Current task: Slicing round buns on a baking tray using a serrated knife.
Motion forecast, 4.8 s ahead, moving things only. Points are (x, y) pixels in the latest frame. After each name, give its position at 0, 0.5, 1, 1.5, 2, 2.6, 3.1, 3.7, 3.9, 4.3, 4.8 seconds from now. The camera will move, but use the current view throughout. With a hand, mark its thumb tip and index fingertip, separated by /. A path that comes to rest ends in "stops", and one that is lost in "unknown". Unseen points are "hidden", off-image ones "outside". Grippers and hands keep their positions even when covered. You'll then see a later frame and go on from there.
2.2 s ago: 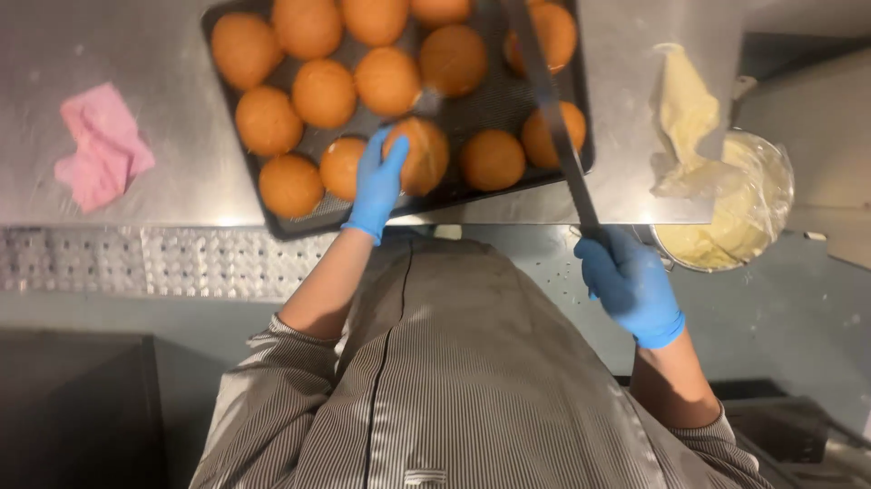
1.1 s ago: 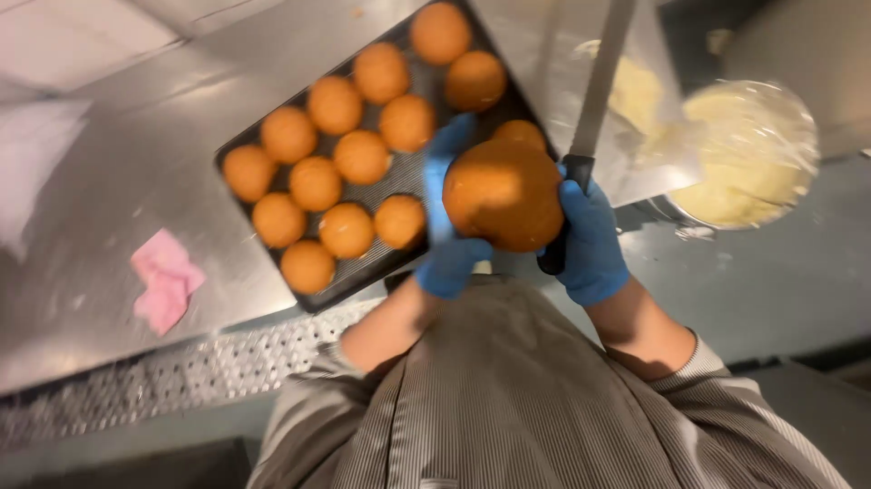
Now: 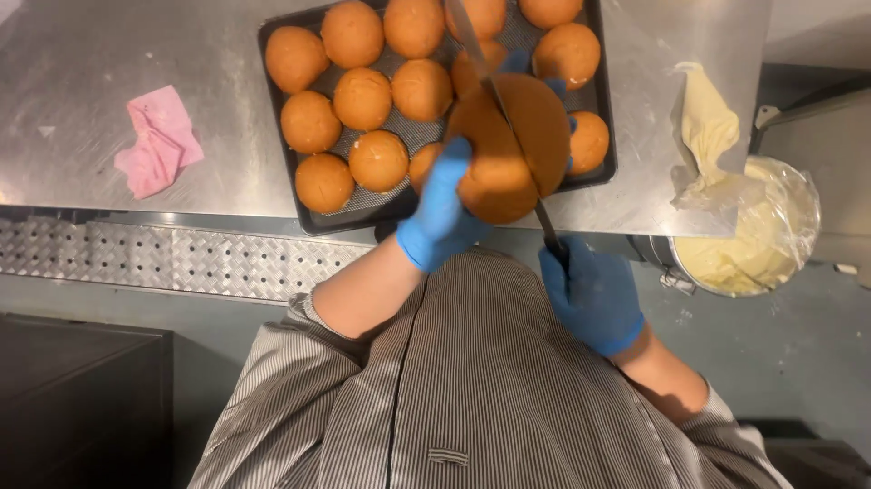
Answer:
long serrated knife: (513, 136) (492, 145) (513, 124) (499, 139) (514, 134) (560, 121) (516, 128) (526, 132) (524, 142) (645, 139) (644, 141)
round golden bun: (508, 147) (488, 152) (479, 131) (469, 115) (502, 139) (442, 134) (495, 124) (525, 138) (513, 122) (484, 166) (472, 176)
left hand: (455, 145)/(501, 119) (416, 152)/(476, 133) (413, 114)/(479, 88) (414, 117)/(469, 90) (438, 135)/(494, 109) (381, 136)/(440, 98) (445, 114)/(489, 94) (470, 128)/(512, 113) (481, 117)/(473, 84) (492, 150)/(493, 119) (552, 181)/(549, 114)
right hand: (544, 254)/(553, 249) (542, 267)/(539, 267) (562, 263)/(565, 254) (553, 268)/(563, 263) (546, 256)/(551, 249) (593, 264)/(592, 249) (545, 251)/(551, 243) (544, 263)/(551, 259) (553, 240)/(564, 239) (612, 179)/(613, 173) (599, 173)/(585, 162)

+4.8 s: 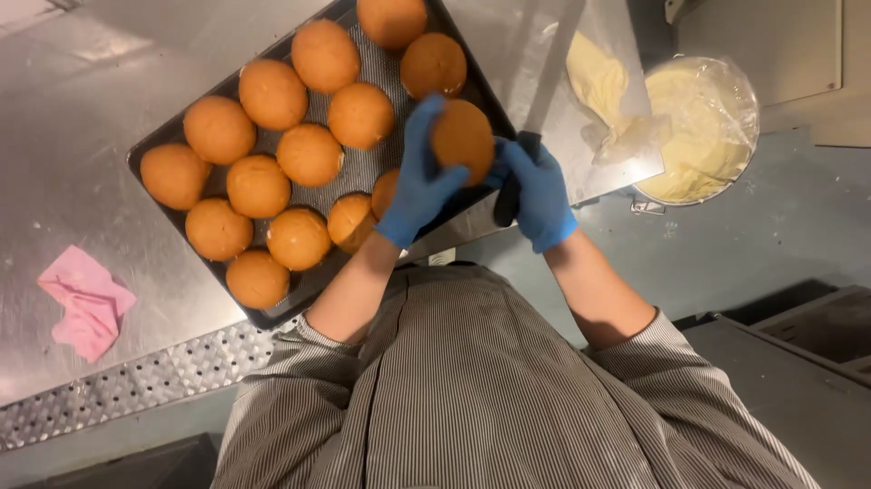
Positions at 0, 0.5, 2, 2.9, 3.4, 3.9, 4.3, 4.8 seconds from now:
long serrated knife: (542, 98) (393, 170) (453, 150) (397, 171) (403, 203) (424, 155) (424, 145) (438, 149)
round golden bun: (460, 141) (352, 176) (362, 174) (364, 175) (331, 198) (387, 160) (388, 149) (421, 143)
left hand: (470, 169)/(440, 105) (296, 186)/(349, 127) (316, 177)/(365, 147) (319, 175)/(361, 142) (274, 181)/(341, 142) (345, 161)/(389, 128) (341, 145)/(387, 110) (393, 145)/(397, 115)
right hand: (511, 146)/(495, 138) (463, 253)/(472, 245) (514, 263)/(514, 253) (468, 257)/(481, 254) (509, 274)/(503, 254) (485, 265)/(487, 251) (485, 265)/(493, 251) (490, 236)/(499, 237)

